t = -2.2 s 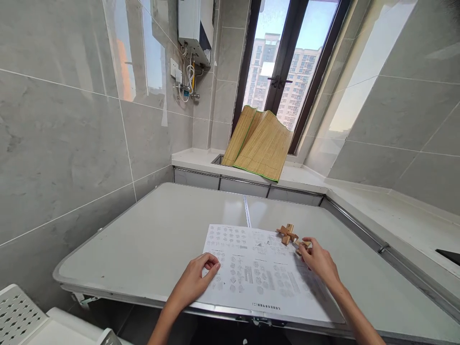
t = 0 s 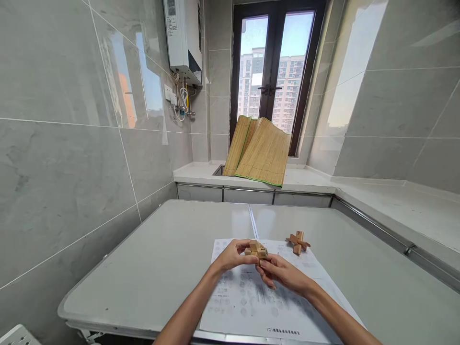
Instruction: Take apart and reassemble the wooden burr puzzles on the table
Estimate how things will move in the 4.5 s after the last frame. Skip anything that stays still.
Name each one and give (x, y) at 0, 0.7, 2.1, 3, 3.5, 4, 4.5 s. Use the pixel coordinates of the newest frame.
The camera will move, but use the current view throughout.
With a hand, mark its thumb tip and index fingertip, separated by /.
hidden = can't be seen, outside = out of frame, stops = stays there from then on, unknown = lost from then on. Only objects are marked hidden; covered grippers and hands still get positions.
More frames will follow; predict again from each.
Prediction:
light notched wooden puzzle block: (256, 252) (257, 252) (261, 252) (238, 245) stops
light notched wooden puzzle block: hidden hidden hidden (266, 247) (254, 247) (236, 238) (229, 238)
light notched wooden puzzle block: hidden hidden hidden (271, 253) (262, 249) (248, 231) (246, 239)
left hand: (260, 262)/(262, 255) (265, 265)/(263, 250) (267, 269)/(266, 244) (251, 258)/(244, 237) (261, 253)/(256, 241) (239, 250)/(235, 231) (231, 250)/(230, 233)
right hand: (260, 260)/(261, 272) (268, 254)/(268, 268) (271, 260)/(268, 267) (274, 257)/(272, 263) (263, 251)/(260, 253) (253, 234)/(251, 236) (251, 245)/(251, 246)

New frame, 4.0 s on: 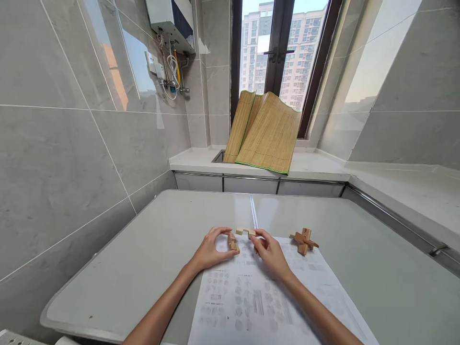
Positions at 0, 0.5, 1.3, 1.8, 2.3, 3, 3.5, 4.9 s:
light notched wooden puzzle block: (236, 246) (236, 246) (236, 246) (230, 244) (225, 246) (218, 235) stops
light notched wooden puzzle block: (231, 241) (224, 239) (227, 241) (225, 243) (221, 245) (214, 237) stops
light notched wooden puzzle block: (245, 232) (244, 239) (240, 243) (236, 240) (231, 241) (222, 233) stops
flat brown slotted puzzle piece: (304, 241) (304, 241) (304, 241) (304, 241) (304, 241) (304, 241) (304, 241) (266, 252)
left hand: (235, 252)/(232, 231) (227, 250)/(226, 231) (231, 253)/(231, 235) (235, 256)/(235, 234) (233, 253)/(234, 234) (226, 239)/(220, 227) (250, 244)/(254, 241) (266, 266)/(270, 235)
right hand: (251, 236)/(249, 236) (249, 245)/(249, 246) (242, 251)/(247, 252) (243, 251)/(241, 249) (243, 251)/(240, 251) (247, 249)/(243, 252) (266, 225)/(262, 230) (250, 258)/(256, 266)

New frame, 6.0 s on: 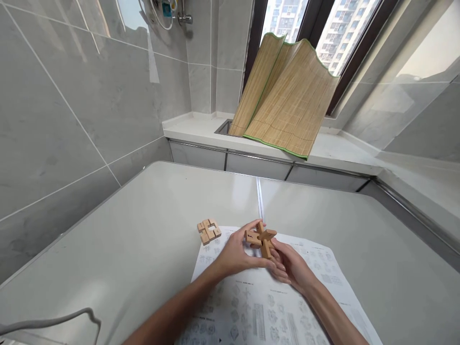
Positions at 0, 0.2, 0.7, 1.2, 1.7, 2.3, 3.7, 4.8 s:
flat brown slotted puzzle piece: (260, 239) (260, 238) (265, 234) (266, 232) (261, 230) (244, 220) hidden hidden
flat brown slotted puzzle piece: hidden hidden (255, 229) (257, 224) (271, 218) (270, 220) (260, 226) (260, 239)
flat brown slotted puzzle piece: hidden hidden (271, 230) (272, 230) (277, 224) (273, 226) (266, 234) (268, 244)
left hand: (275, 269)/(265, 220) (274, 272)/(268, 223) (269, 251)/(266, 229) (264, 245)/(258, 234) (257, 230)/(253, 233) (243, 228)/(248, 228) (244, 231)/(245, 216) (246, 236)/(259, 228)
right hand: (271, 237)/(278, 259) (272, 240)/(281, 262) (275, 240)/(276, 259) (271, 242)/(267, 256) (278, 233)/(275, 242) (278, 234)/(276, 244) (273, 240)/(272, 257) (270, 243)/(261, 242)

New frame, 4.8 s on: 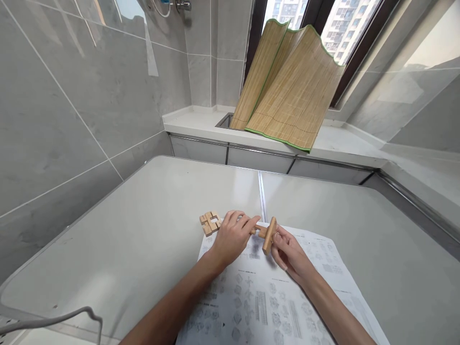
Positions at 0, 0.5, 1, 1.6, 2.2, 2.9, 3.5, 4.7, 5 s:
flat brown slotted puzzle piece: (262, 231) (264, 230) (255, 216) (255, 224) (256, 229) hidden hidden (243, 234) (243, 234)
flat brown slotted puzzle piece: (270, 235) (277, 233) (269, 233) (262, 240) (264, 238) (252, 229) (250, 233) stops
left hand: (248, 228)/(261, 220) (244, 227)/(257, 221) (253, 224)/(246, 226) (256, 230)/(248, 225) (254, 228)/(250, 222) (262, 244)/(261, 224) (264, 243)/(256, 222) (229, 244)/(229, 229) (225, 244)/(226, 234)
right hand: (273, 234)/(263, 234) (278, 227)/(276, 236) (270, 226)/(269, 220) (262, 234)/(265, 224) (265, 232)/(268, 224) (267, 241)/(260, 224) (265, 244)/(256, 228) (262, 255)/(253, 239) (262, 255)/(254, 241)

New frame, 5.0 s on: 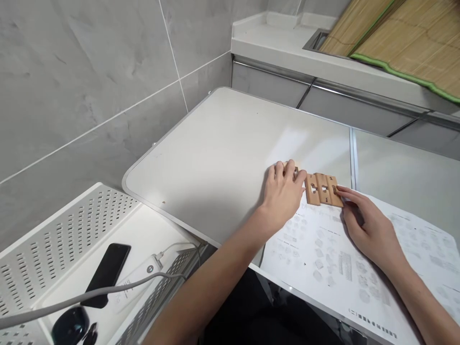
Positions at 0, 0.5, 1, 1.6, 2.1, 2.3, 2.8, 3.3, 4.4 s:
light notched wooden puzzle block: hidden hidden hidden hidden (377, 210) (362, 200) (355, 190) (395, 189) (411, 209)
light notched wooden puzzle block: hidden hidden (292, 168) (397, 230) (408, 226) (402, 222) (430, 214) stops
left hand: (303, 187)/(302, 178) (298, 177)/(299, 172) (297, 173)/(293, 164) (406, 242)/(385, 222) (378, 235)/(371, 203) (366, 228)/(358, 195) (352, 216)/(351, 184) (386, 197)/(387, 183) (405, 213)/(399, 198)
right hand: (346, 208)/(336, 193) (348, 208)/(337, 194) (353, 206)/(342, 194) (420, 204)/(403, 200) (385, 235)/(391, 207) (377, 233)/(384, 208) (398, 220)/(404, 203) (416, 233)/(399, 194) (390, 224)/(417, 201)

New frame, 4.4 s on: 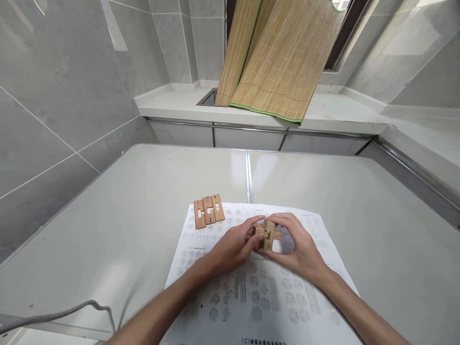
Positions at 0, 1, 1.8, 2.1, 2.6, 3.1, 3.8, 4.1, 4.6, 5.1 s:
light notched wooden puzzle block: (263, 239) (263, 239) (263, 239) (263, 239) (263, 234) (274, 222) (264, 227) (265, 226) (266, 228) (266, 231)
light notched wooden puzzle block: (260, 233) (264, 231) (264, 234) (264, 223) (246, 210) (254, 217) (251, 228) (252, 228) (252, 229) (256, 230)
light notched wooden puzzle block: (270, 236) (273, 237) (272, 237) (260, 216) (253, 218) (257, 230) (262, 238) (263, 237) (264, 239) (266, 242)
left hand: (263, 235)/(267, 218) (267, 237)/(271, 223) (274, 242)/(272, 250) (266, 226)/(265, 230) (246, 209)/(250, 212) (249, 213)/(257, 216) (277, 253)/(270, 223) (278, 253)/(270, 223) (276, 253)/(266, 213) (277, 256)/(270, 219)
right hand: (262, 247)/(267, 222) (270, 240)/(271, 220) (268, 244)/(270, 223) (262, 252)/(271, 210) (267, 241)/(263, 237) (275, 230)/(278, 213) (273, 237)/(262, 219) (274, 234)/(263, 219) (275, 235)/(262, 219) (275, 231)/(267, 217)

